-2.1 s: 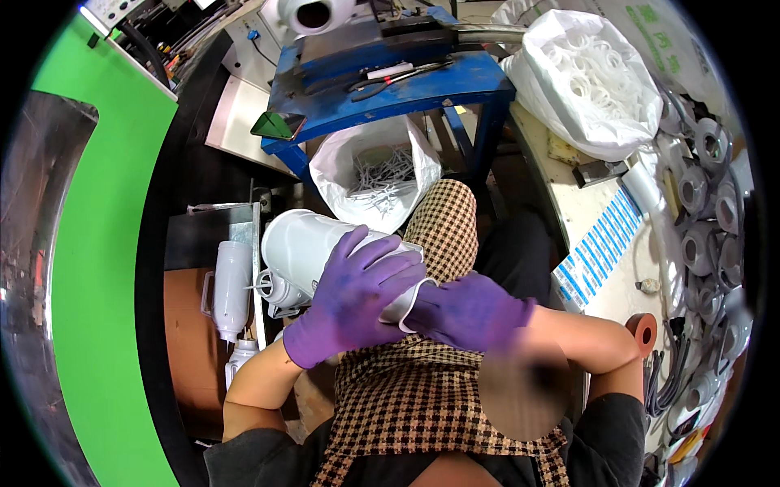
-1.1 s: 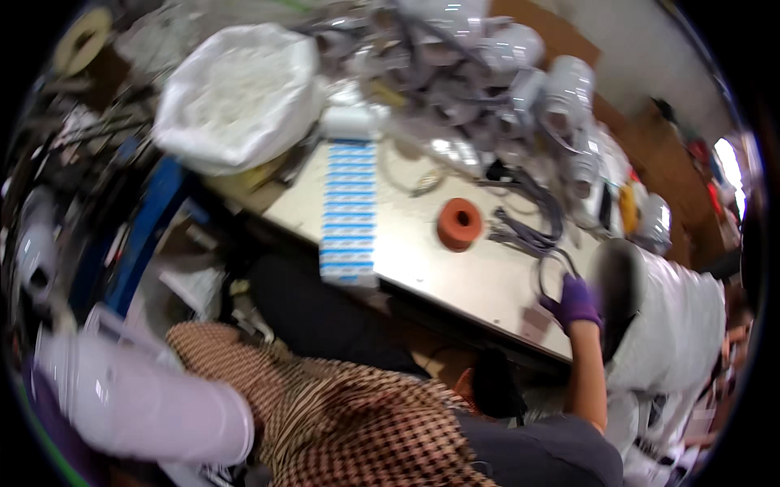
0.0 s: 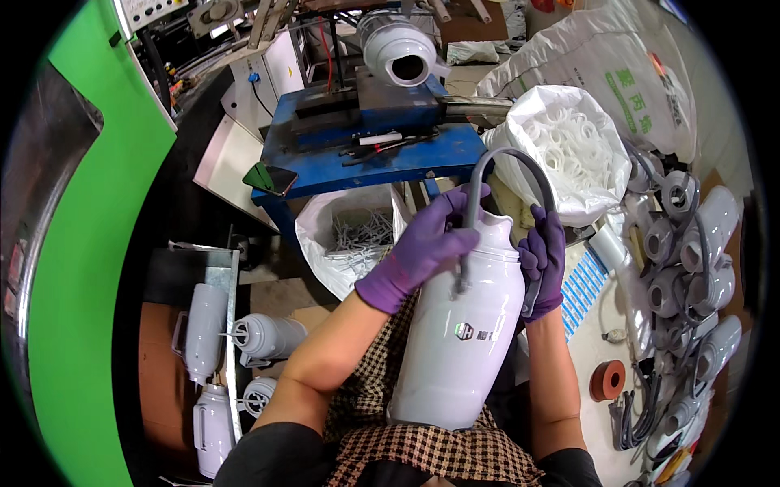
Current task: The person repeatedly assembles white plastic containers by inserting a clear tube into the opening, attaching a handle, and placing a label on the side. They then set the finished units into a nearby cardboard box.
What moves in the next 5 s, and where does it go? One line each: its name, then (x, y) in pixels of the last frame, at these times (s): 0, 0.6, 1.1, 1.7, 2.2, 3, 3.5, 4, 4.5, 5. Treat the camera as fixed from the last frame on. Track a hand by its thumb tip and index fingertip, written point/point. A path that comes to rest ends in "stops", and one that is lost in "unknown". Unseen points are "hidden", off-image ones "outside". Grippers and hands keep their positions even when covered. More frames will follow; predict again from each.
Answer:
white plastic flask shell: (461, 326) (455, 322) (453, 328) (486, 326) (526, 331) (533, 343) hidden hidden hidden hidden
white plastic flask shell: (268, 337) (268, 337) (268, 337) hidden hidden hidden hidden (273, 335) (276, 319) (334, 316)
gray curved handle: (509, 156) (471, 151) (502, 178) (541, 153) (552, 166) (594, 177) hidden hidden hidden hidden
white plastic sprue: (236, 335) (236, 335) (236, 335) (236, 335) (236, 335) (236, 335) (236, 335) (236, 335) (251, 310) (381, 354)
left hand: (466, 221)/(486, 211) (443, 234)/(453, 204) (443, 256)/(439, 253) (404, 170)/(482, 213) (439, 195)/(490, 217) (468, 239)/(480, 233) (306, 278)/(312, 270) (261, 337)/(242, 347) (282, 317)/(253, 308) (387, 356)/(382, 325)
right hand: (554, 217)/(532, 208) (565, 218)/(536, 192) (509, 237)/(468, 196) (524, 241)/(505, 237) (526, 238)/(510, 243) (563, 276)/(542, 219) (701, 420)/(701, 408) (636, 323)/(634, 308) (428, 351)/(419, 328) (385, 376)/(374, 355)

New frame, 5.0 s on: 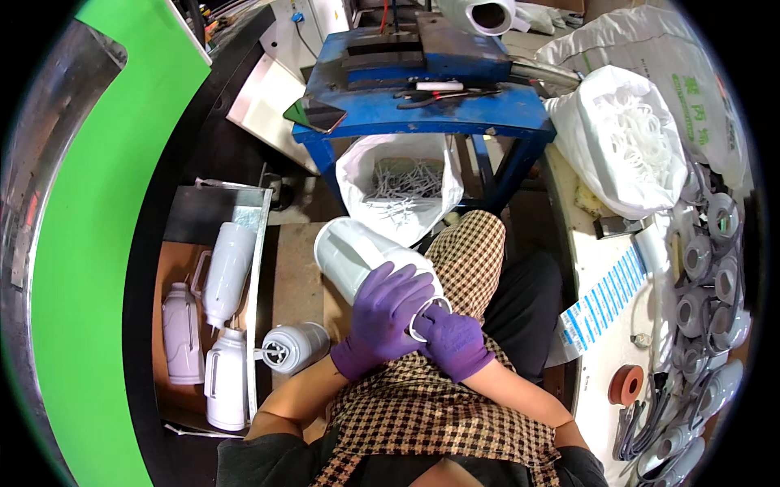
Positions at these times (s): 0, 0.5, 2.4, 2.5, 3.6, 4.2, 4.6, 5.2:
white plastic flask shell: (372, 268) (423, 213) (379, 253) (377, 253) (493, 262) (491, 259) (492, 261) (494, 267)
small blue label: hidden hidden hidden hidden hidden hidden (587, 358) (529, 213)
white plastic sprue: (427, 319) (489, 239) hidden hidden hidden hidden hidden hidden
left hand: (428, 320)/(429, 285) (443, 251)/(440, 214) (425, 290)/(429, 254) (428, 292)/(432, 255) (432, 373)/(454, 381) (432, 383)/(454, 380) (434, 379)/(457, 384) (436, 355)/(467, 384)
right hand: (419, 340)/(412, 316) (425, 301)/(424, 250) (429, 302)/(418, 292) (428, 301)/(419, 292) (580, 344)/(590, 335) (576, 348)/(584, 347) (585, 349)/(591, 347) (540, 210)/(549, 207)

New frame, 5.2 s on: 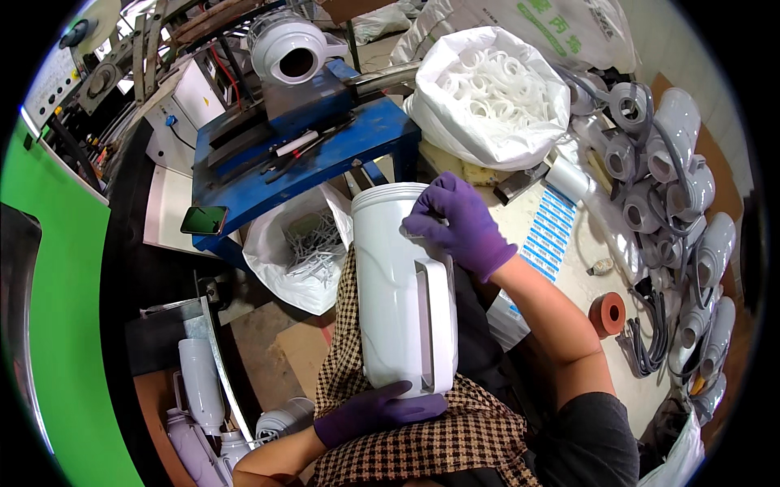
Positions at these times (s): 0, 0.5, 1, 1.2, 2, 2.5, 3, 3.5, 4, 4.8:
white plastic flask shell: (288, 49) (288, 49) (292, 40) (356, 120) (494, 309) (235, 335) (297, 345) (282, 341) (341, 306) (401, 317)
white plastic flask shell: (405, 290) (325, 300) (232, 270) (195, 220) (290, 48) stops
translucent plastic ring: hidden hidden hidden hidden hidden hidden (507, 134) (338, 345) hidden hidden
small blue label: (405, 230) (348, 215) (205, 203) (178, 145) hidden hidden hidden hidden hidden hidden
left hand: (398, 386)/(438, 399) (337, 397)/(292, 364) (245, 379)/(207, 362) (200, 331)/(165, 312) (411, 144)/(420, 76) (153, 379)/(134, 303) (324, 351)/(274, 314) (359, 354)/(314, 300) (351, 364)/(325, 313) (339, 193)/(358, 190)
right hand: (413, 223)/(424, 213) (350, 213)/(380, 186) (321, 96)/(326, 73) (421, 199)/(442, 175) (526, 262)/(507, 209) (528, 104)/(540, 101) (494, 132)/(506, 130) (351, 353)/(343, 350) (347, 375)/(330, 358) (666, 310)/(661, 322)

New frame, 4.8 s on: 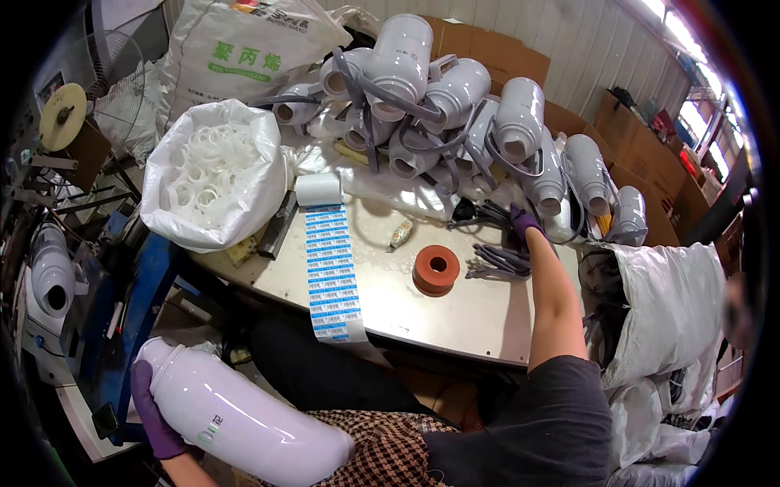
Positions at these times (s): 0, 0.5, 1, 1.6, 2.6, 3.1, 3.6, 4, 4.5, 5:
white plastic flask shell: (244, 416) (243, 413) (235, 421) (231, 429) (225, 432) (226, 430) (216, 451) (239, 425) (558, 92) hidden
gray curved handle: (512, 225) (525, 232) (121, 278) (111, 304) (106, 295) (103, 292) (84, 332) (123, 281) (578, 152) hidden
left hand: (135, 362)/(150, 346) (140, 360)/(157, 350) (114, 371)/(148, 332) (137, 372)/(149, 372) (114, 360)/(158, 340) (117, 359)/(151, 352) (108, 379)/(138, 366) (141, 355)/(159, 344) (167, 428)/(166, 416) outside
right hand: (509, 201)/(516, 211) (537, 242)/(551, 226) (192, 277)/(181, 286) (176, 298)/(159, 294) (166, 335)/(178, 354) (163, 347)/(176, 360) (136, 365)/(149, 378) (175, 368)/(155, 353) (563, 138)/(550, 126) (398, 183)/(395, 165)

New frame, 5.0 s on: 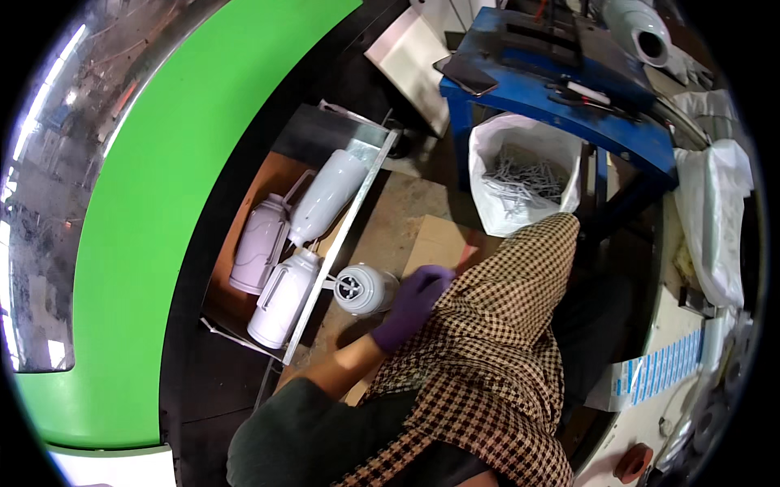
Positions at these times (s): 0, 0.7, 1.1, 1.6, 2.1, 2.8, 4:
white plastic flask shell: (363, 290) (399, 258) (480, 255) (536, 179) (521, 241) (526, 240) (588, 259)
white plastic sprue: (349, 289) (398, 252) hidden hidden hidden hidden hidden
left hand: (438, 287)/(440, 277) (413, 271)/(381, 220) (526, 335)/(532, 296) (532, 214)/(521, 150) (507, 269)/(517, 216) (532, 293)/(553, 245) (514, 360)/(529, 363)

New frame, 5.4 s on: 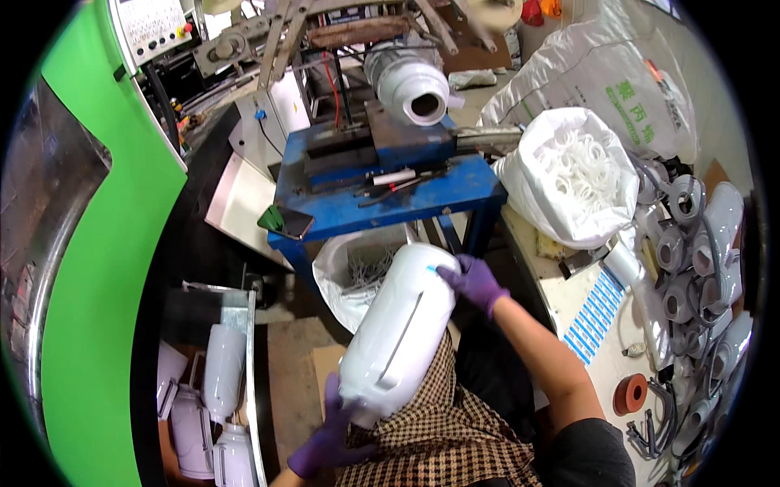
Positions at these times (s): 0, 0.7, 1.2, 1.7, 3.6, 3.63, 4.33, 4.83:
white plastic flask shell: (408, 83) (506, 244) (575, 383) (547, 374) (450, 368) (450, 367) (416, 395) (454, 365)
white plastic flask shell: (397, 331) (308, 232) (420, 73) (338, 117) stops
gray curved handle: hidden hidden hidden hidden (447, 183) (446, 185) (541, 357) (458, 165)
small blue label: (433, 269) (309, 150) hidden hidden hidden hidden hidden hidden
left hand: (385, 439)/(359, 388) (270, 327)/(249, 290) (441, 118)/(449, 86) (542, 327)/(573, 288) (366, 255)/(407, 259) (369, 249)/(402, 266) (460, 350)/(458, 335) (361, 214)/(434, 237)
right hand: (436, 273)/(444, 263) (532, 338)/(564, 314) (581, 388)/(597, 362) (532, 336)/(522, 306) (525, 240)/(498, 226) (527, 242)/(498, 228) (490, 271)/(457, 234) (541, 247)/(500, 226)

